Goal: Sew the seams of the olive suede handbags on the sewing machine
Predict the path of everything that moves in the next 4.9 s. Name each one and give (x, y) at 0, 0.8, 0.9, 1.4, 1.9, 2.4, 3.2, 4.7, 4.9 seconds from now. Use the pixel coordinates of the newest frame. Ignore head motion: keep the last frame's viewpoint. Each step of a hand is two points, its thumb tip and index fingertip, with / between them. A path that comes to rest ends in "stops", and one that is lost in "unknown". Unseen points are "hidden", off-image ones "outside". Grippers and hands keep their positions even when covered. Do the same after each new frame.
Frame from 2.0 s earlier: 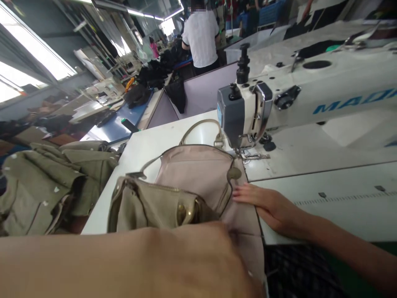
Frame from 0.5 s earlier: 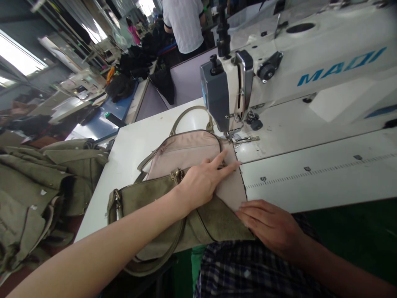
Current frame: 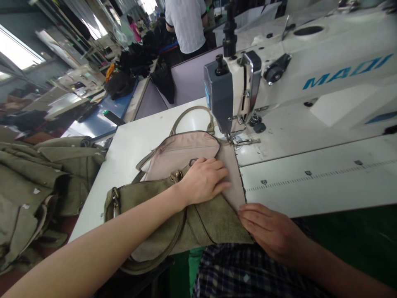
olive suede handbag with beige lining: (177, 203) (183, 195) (186, 190) (184, 162) (185, 148) (183, 177) (189, 194) stops
left hand: (229, 185)/(225, 180) (234, 187)/(238, 175) (234, 184)/(237, 171) (226, 167)/(231, 159) (205, 138)/(214, 137) (221, 244)/(217, 248) (211, 175)/(224, 149) (207, 178)/(230, 150) (207, 177)/(230, 151)
right hand: (253, 231)/(235, 226) (261, 215)/(243, 214) (258, 205)/(243, 207) (246, 178)/(234, 180) (238, 161)/(229, 164) (244, 165)/(229, 166) (243, 164)/(235, 162) (248, 170)/(236, 166) (246, 170)/(236, 171)

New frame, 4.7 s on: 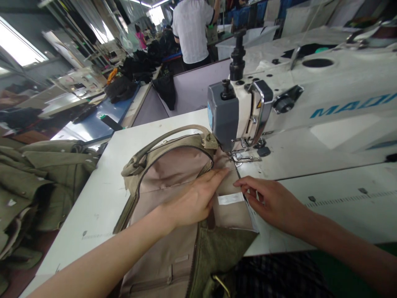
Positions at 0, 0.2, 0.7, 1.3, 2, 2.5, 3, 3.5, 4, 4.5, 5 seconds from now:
olive suede handbag with beige lining: (185, 217) (184, 218) (184, 217) (185, 215) (179, 194) (179, 201) (181, 205) (183, 207) (184, 192) (183, 185) (183, 181)
left hand: (206, 199)/(231, 171) (205, 199)/(231, 171) (206, 199)/(231, 171) (213, 201)/(231, 182) (209, 174)/(225, 159) (244, 288)/(240, 244) (231, 195)/(233, 177) (231, 189)/(234, 170) (230, 186)/(231, 172) (216, 219)/(234, 202) (224, 213)/(236, 203)
right hand: (250, 193)/(236, 188) (248, 194)/(236, 193) (245, 193)/(235, 196) (249, 196)/(238, 199) (242, 177)/(229, 173) (246, 227)/(231, 228) (252, 233)/(239, 239) (256, 220)/(241, 224) (246, 206)/(236, 206) (249, 210)/(237, 212) (258, 212)/(239, 207)

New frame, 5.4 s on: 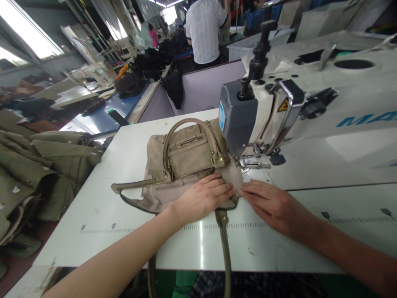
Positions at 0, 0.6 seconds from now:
olive suede handbag with beige lining: (187, 167) (186, 151)
left hand: (225, 199)/(237, 192) (223, 169)/(231, 163)
right hand: (252, 201)/(239, 195) (250, 189)/(240, 176)

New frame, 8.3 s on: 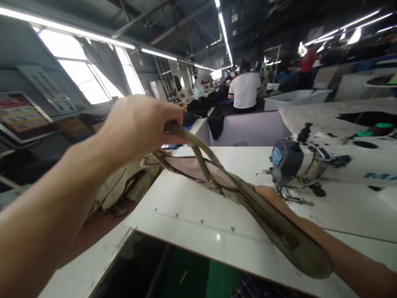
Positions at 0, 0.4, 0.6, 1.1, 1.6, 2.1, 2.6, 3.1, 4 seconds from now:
olive suede handbag with beige lining: (214, 182) (207, 209) (213, 230) (208, 234) (212, 220) (217, 223) (219, 224) (216, 227) (216, 226)
left hand: (190, 135)/(170, 127) (211, 144)/(221, 129) (243, 191)/(247, 182) (252, 202)/(245, 201) (233, 179)/(233, 169) (257, 197)/(247, 200) (241, 193)/(252, 184) (254, 196)/(252, 190) (253, 196)/(250, 192)
right hand: (244, 196)/(231, 191) (238, 183)/(233, 184) (246, 203)/(244, 200) (254, 213)/(250, 205) (260, 217)/(259, 199) (278, 236)/(264, 230) (269, 235)/(256, 233) (276, 248)/(257, 240) (279, 254)/(261, 246)

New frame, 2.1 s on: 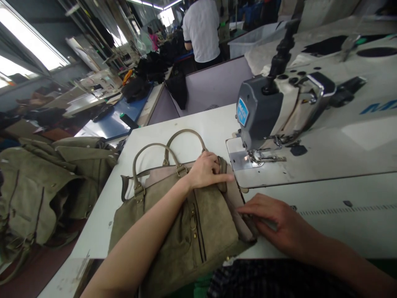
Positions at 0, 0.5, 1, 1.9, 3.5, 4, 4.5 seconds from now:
olive suede handbag with beige lining: (180, 225) (181, 227) (181, 227) (179, 229) (203, 205) (208, 196) (211, 217)
left hand: (226, 171)/(216, 178) (208, 172)/(220, 157) (225, 168)/(222, 161) (223, 169)/(219, 166) (244, 154)/(243, 148) (234, 176)/(247, 177) outside
right hand: (252, 216)/(236, 213) (242, 220)/(227, 221) (251, 229)/(230, 227) (255, 241)/(234, 234) (276, 215)/(256, 209) (276, 216)/(252, 209) (289, 238)/(258, 227)

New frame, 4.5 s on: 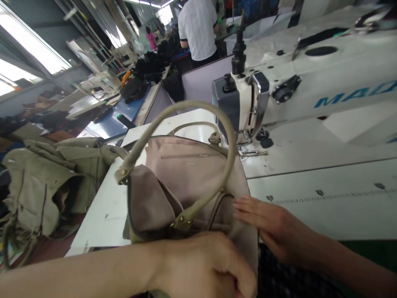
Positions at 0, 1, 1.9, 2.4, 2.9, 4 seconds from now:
olive suede handbag with beige lining: (189, 207) (198, 198) (193, 173) (191, 165) (190, 200) (193, 203)
left hand: (231, 278)/(233, 292) (221, 217)/(240, 193) (218, 179)/(233, 171) (217, 163)/(221, 164) (237, 215)/(245, 206) (213, 178)/(232, 165)
right hand: (260, 224)/(234, 216) (258, 243)/(240, 237) (257, 197)/(237, 194) (251, 182)/(240, 188) (247, 195)/(236, 203) (250, 200)/(234, 204)

